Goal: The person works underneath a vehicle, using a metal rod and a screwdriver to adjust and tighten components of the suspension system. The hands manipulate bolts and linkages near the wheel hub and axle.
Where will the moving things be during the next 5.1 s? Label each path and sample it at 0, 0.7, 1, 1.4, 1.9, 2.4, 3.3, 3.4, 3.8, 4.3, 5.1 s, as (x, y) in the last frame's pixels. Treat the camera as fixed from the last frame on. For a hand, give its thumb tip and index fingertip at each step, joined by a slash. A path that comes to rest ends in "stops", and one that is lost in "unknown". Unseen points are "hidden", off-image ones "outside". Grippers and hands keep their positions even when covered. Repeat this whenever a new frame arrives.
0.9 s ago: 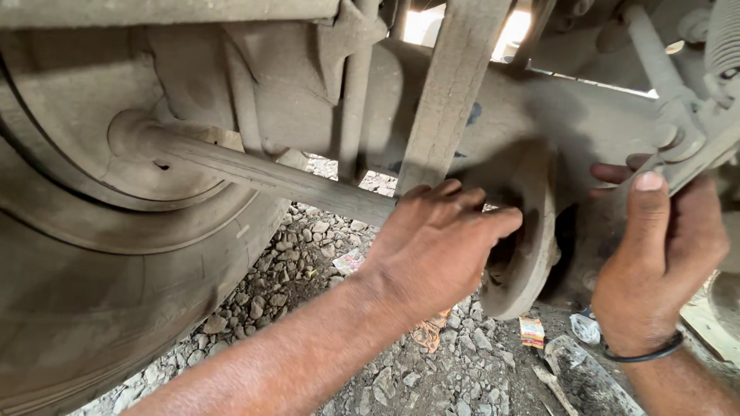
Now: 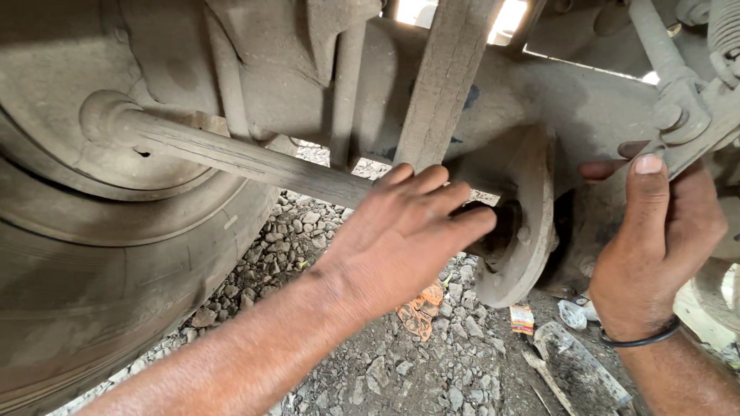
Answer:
small grey metal tool: hidden (462, 226) (473, 213) (488, 195) hidden hidden (479, 202) (474, 213) (485, 214) (466, 220) hidden
left hand: (425, 241)/(488, 211) (465, 191)/(468, 198) (472, 177)/(469, 194) (481, 188)/(485, 190) (486, 197)/(486, 191) (484, 198)/(473, 191) (472, 198)/(469, 204) (472, 198)/(463, 208) (473, 206)/(471, 213) (464, 206)/(465, 205) (426, 187)/(417, 188)
right hand: (655, 157)/(624, 165) (656, 159)/(630, 164) (650, 161)/(625, 160) (647, 165)/(621, 162) (649, 155)/(624, 160) (644, 153)/(627, 152) (643, 153)/(631, 142) (641, 152)/(632, 141) (634, 149)/(631, 137) (632, 146)/(633, 132) (632, 148)/(634, 139)

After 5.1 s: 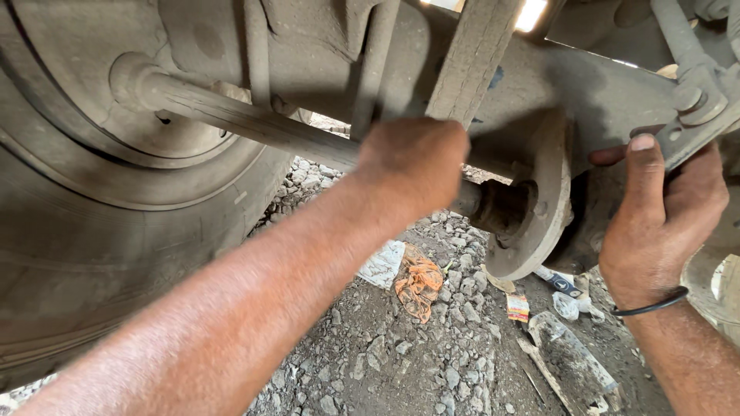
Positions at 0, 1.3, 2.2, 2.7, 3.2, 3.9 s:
small grey metal tool: hidden hidden (467, 207) (430, 247) (468, 187) hidden
left hand: (434, 172)/(425, 173) (465, 197)/(459, 182) (451, 221)/(474, 214) (430, 251)/(449, 246) (472, 204)/(479, 194) (466, 221)/(463, 209)
right hand: (641, 135)/(642, 127) (639, 141)/(646, 135) (637, 144)/(647, 128) (637, 144)/(648, 123) (631, 143)/(632, 137) (634, 141)/(609, 152)

